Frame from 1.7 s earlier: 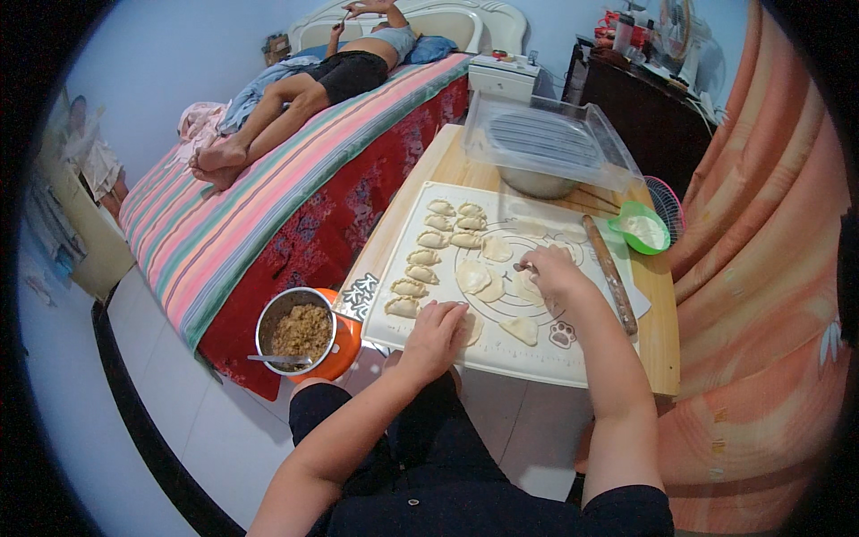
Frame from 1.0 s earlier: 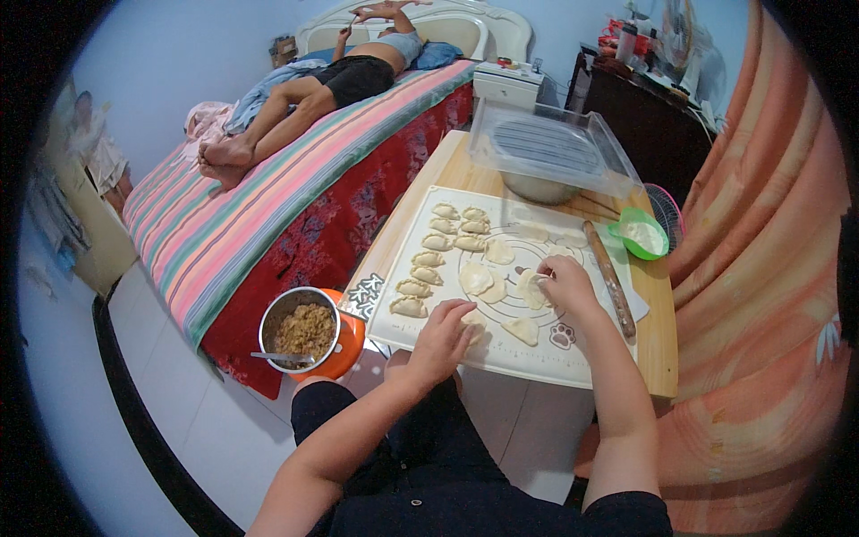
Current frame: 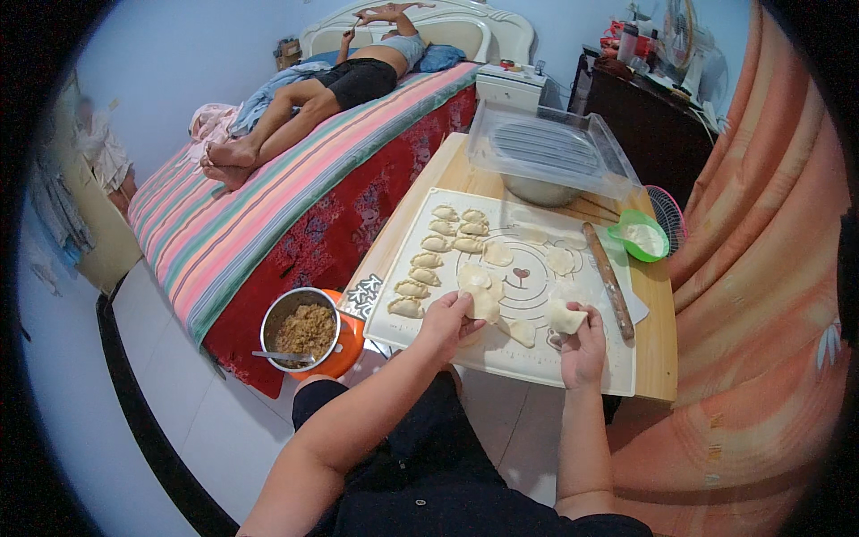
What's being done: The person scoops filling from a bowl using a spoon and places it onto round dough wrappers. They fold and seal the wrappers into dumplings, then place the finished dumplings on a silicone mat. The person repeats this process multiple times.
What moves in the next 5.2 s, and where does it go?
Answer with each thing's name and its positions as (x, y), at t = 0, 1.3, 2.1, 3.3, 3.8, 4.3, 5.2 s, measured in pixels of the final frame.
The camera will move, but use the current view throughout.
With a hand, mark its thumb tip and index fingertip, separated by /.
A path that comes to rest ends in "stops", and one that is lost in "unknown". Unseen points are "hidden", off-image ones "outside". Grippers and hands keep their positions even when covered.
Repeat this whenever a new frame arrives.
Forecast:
round dough wrapper: (566, 290) (566, 290) (562, 294) (524, 321) (520, 316) (512, 309) (568, 306)
round dough wrapper: (565, 318) (595, 344) stops
round dough wrapper: (485, 306) (518, 293) stops
round dough wrapper: hidden (519, 353) (535, 276) stops
left hand: (472, 293)/(481, 297) (518, 341)/(516, 337) (474, 322)/(475, 305) (518, 306)/(517, 305) (509, 312)/(510, 303) (507, 319)/(504, 291) (449, 313)/(450, 302)
right hand: (585, 315)/(583, 308) (526, 346)/(532, 338) (572, 290)/(577, 273) (532, 306)/(530, 301) (533, 303)/(535, 290) (526, 318)/(528, 290) (562, 314)/(563, 296)

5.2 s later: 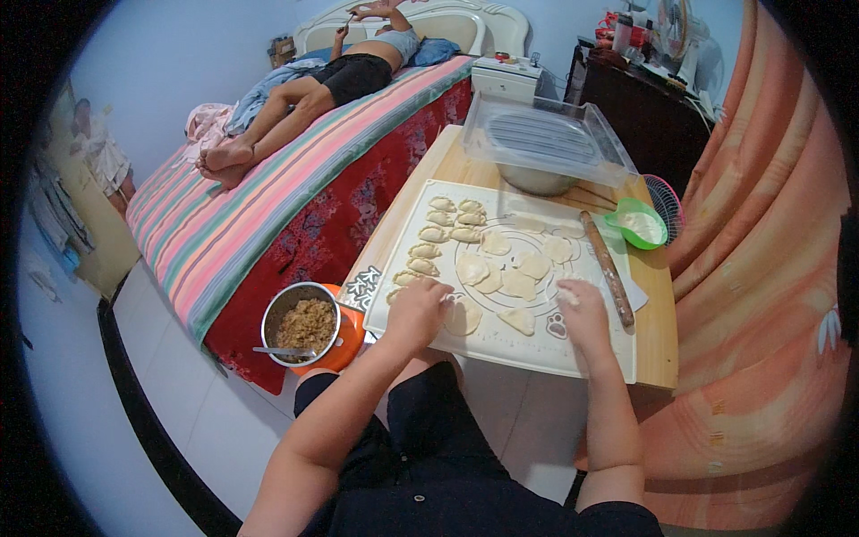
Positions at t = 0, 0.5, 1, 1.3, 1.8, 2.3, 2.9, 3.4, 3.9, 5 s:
metal filling spoon: (283, 350) (283, 350) (283, 350) (283, 350) (283, 350) (283, 350) (285, 350) (287, 355) (319, 328) (316, 330)
triangular dough wrapper: (518, 320) (517, 320) (526, 320) (491, 304) (363, 304) (303, 339) (239, 348) (228, 344) (239, 341) (242, 345)
left hand: (449, 303)/(449, 292) (468, 321)/(473, 301) (484, 319)/(491, 318) (475, 296)/(495, 295) (357, 290)/(371, 282) (302, 323)/(316, 317) (233, 346)/(239, 335) (224, 344)/(231, 334) (236, 340)/(245, 330) (237, 345)/(248, 336)
right hand: (562, 303)/(563, 284) (517, 331)/(523, 314) (528, 318)/(532, 311) (503, 307)/(504, 296) (384, 323)/(386, 300) (317, 329)/(318, 321) (281, 350)/(280, 334) (275, 354)/(277, 347) (312, 324)/(314, 324) (316, 331)/(313, 326)

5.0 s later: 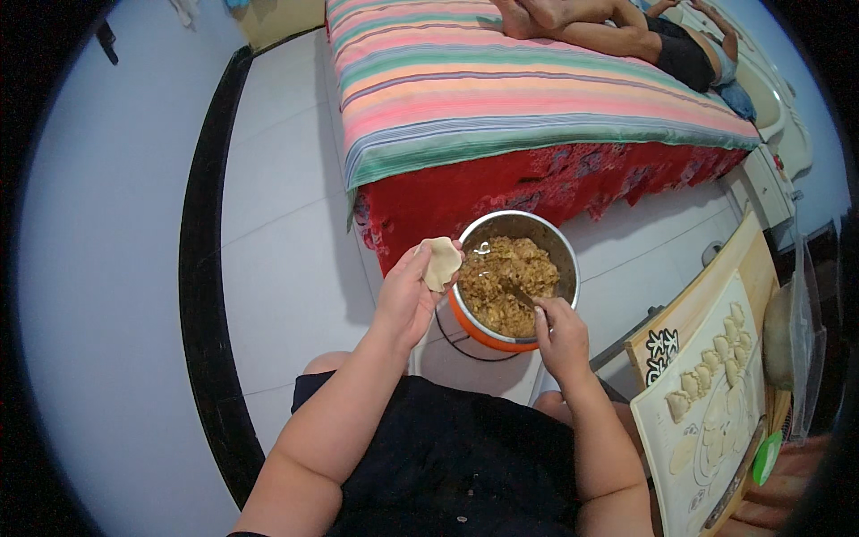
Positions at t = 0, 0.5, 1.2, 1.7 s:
metal filling spoon: (526, 298) (502, 305) (494, 313) (528, 302)
right hand: (540, 314)/(540, 303) (525, 319)/(523, 309) (518, 327)/(514, 318) (563, 309)/(549, 306)

